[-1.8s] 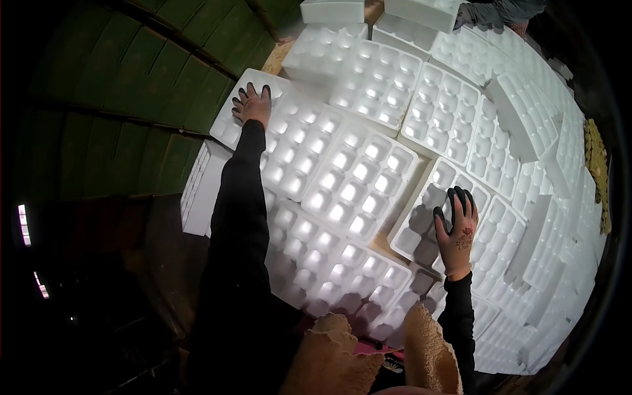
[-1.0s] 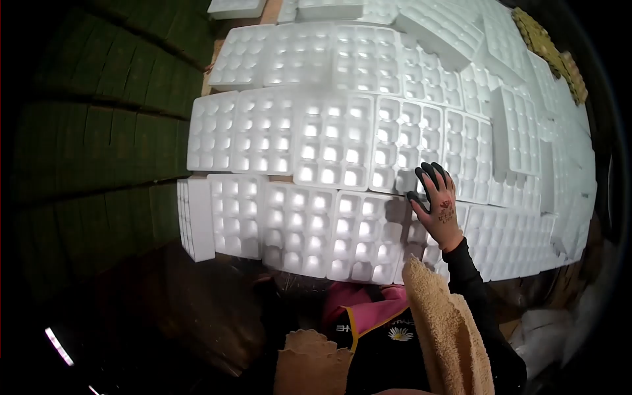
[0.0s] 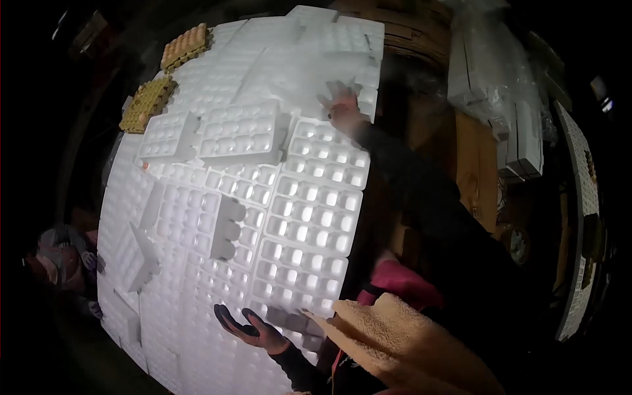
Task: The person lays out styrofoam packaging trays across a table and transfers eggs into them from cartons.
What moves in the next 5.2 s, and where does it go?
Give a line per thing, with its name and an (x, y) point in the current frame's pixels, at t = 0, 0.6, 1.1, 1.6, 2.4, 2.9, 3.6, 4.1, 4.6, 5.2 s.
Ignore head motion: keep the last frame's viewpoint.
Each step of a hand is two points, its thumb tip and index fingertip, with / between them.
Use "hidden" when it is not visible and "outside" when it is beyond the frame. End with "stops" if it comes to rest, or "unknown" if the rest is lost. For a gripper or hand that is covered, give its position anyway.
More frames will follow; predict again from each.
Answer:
stack of yellow egg cartons: hidden (458, 295) (458, 295) (445, 285) (446, 297) (455, 294) (505, 285) (494, 203) (378, 109) (312, 95)
left hand: (243, 314)/(219, 308) (462, 162)/(459, 147) (464, 273)/(463, 274) (414, 281)/(411, 276) (418, 271)/(414, 268) (443, 255)/(444, 254) (482, 265)/(487, 264) (458, 185)/(469, 180) (338, 109)/(346, 99) (281, 108)/(286, 101)
right hand: (326, 116)/(316, 101) (473, 210)/(478, 203) (459, 315)/(458, 314) (482, 274)/(481, 273) (478, 265)/(479, 264) (480, 266)/(482, 263) (536, 268)/(527, 266) (540, 185)/(526, 180) (391, 49)/(379, 56) (302, 42)/(299, 61)

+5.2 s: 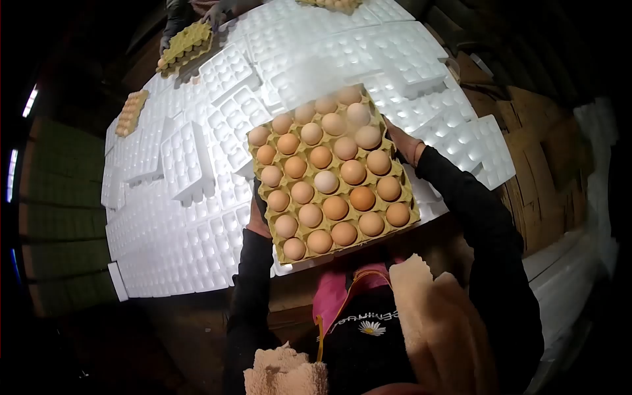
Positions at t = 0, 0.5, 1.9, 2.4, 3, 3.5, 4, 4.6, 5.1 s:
white styrofoam tray: (430, 114) (445, 155) (481, 77) (472, 91) (465, 89) (465, 89) (467, 91) (472, 90) (467, 98)
left hand: (264, 180)/(283, 172) (289, 187)/(288, 172) (479, 123)/(473, 101) (456, 135)/(449, 119) (426, 116)/(417, 105) (421, 118)/(422, 109) (448, 126)/(443, 122) (482, 121)/(473, 103) (482, 124)/(474, 103)
right hand: (379, 119)/(361, 132) (435, 172)/(455, 146) (508, 108)/(504, 100) (497, 113)/(491, 109) (492, 116)/(484, 108) (485, 116)/(480, 110) (486, 115)/(481, 110) (502, 118)/(501, 110) (480, 134)/(480, 132)

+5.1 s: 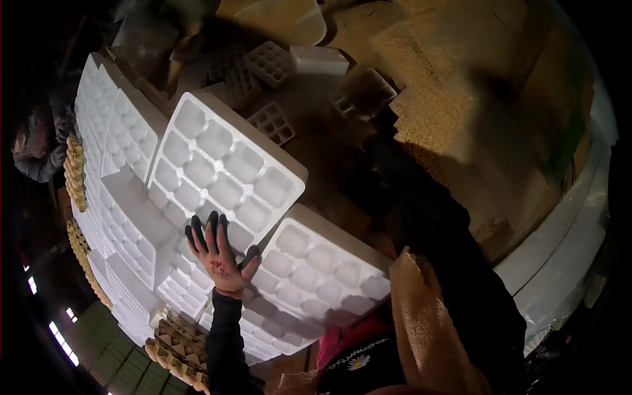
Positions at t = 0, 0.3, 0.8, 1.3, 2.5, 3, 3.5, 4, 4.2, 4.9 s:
white styrofoam tray: (227, 173) (228, 173) (221, 171) (196, 205) (208, 181) (212, 176) stops
white styrofoam tray: (363, 96) (363, 96) (324, 70) outside (116, 251) stops
white styrofoam tray: (326, 272) (326, 272) (326, 272) (326, 272) (326, 272) (326, 272) (330, 246) (300, 306) (295, 284) (295, 284)
handful of eggs: hidden hidden hidden hidden hidden hidden hidden outside outside (162, 374)
left hand: (259, 251)/(222, 217) (257, 253)/(217, 221) (255, 251)/(219, 218) (250, 262)/(214, 234) (249, 270)/(214, 238) (257, 346)/(224, 332) (294, 319)/(264, 305) outside (157, 371)/(142, 362) (167, 367)/(156, 362)
right hand: (347, 125)/(350, 113) (330, 131)/(333, 128) (357, 77)/(350, 77) (299, 56)/(289, 39) (265, 133)/(261, 126) (308, 127)/(300, 110) (340, 247)/(332, 218) (230, 348)/(213, 335) (160, 369)/(147, 362) (158, 373)/(144, 363)

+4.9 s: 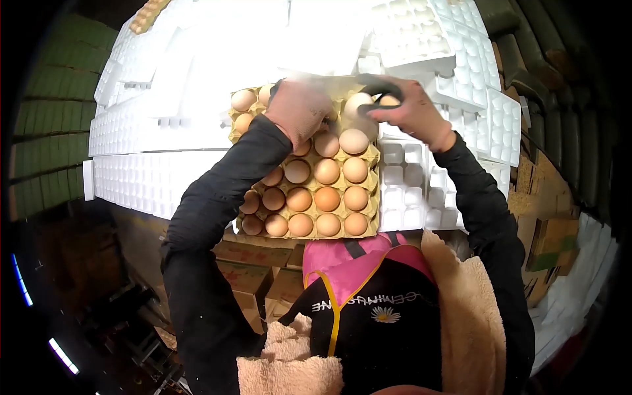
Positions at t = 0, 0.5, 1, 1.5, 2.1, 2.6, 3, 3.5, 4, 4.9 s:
white styrofoam tray: (502, 128) (502, 128) (502, 128) (502, 128) (501, 133) (495, 125) (498, 156) (496, 184) (500, 183) (500, 183)
handful of eggs: (367, 105) (383, 128) (535, 135) (531, 122) (505, 171) stops
handful of eggs: (314, 117) (323, 131) (518, 138) (494, 111) (505, 108) (490, 160) stops
handful of eggs: hidden hidden hidden hidden hidden hidden hidden (323, 100) (234, 127) (178, 130)
handful of eggs: hidden hidden hidden hidden hidden hidden hidden (294, 107) (294, 107) (277, 97)
left hand: (326, 122)/(315, 100) (315, 157)/(332, 128) (517, 153)/(520, 133) (494, 113)/(495, 107) (515, 106)/(515, 100) (508, 139)/(521, 128) (473, 109)/(486, 100) (432, 148)/(438, 124) (261, 93)/(260, 62) (199, 118)/(202, 96)
right hand: (370, 112)/(358, 79) (408, 134)/(393, 112) (536, 132)/(528, 125) (516, 118)/(523, 109) (514, 134)/(515, 129) (516, 129)/(516, 125) (527, 161)/(523, 159) (516, 174)/(520, 164) (297, 85)/(292, 63) (262, 112)/(273, 102)

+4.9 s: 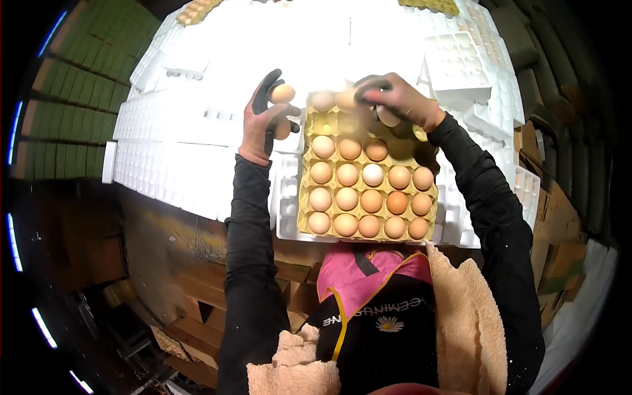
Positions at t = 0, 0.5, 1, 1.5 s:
handful of eggs: (282, 107) (472, 112) (537, 218) (534, 223)
handful of eggs: (365, 104) (513, 213) (533, 221) (522, 223)
left hand: (295, 104)/(297, 86) (461, 96)/(440, 93) (523, 227)/(530, 216) (530, 240)/(541, 233)
right hand: (365, 111)/(366, 106) (532, 214)/(523, 201) (534, 229)/(544, 219) (534, 227)/(537, 221)

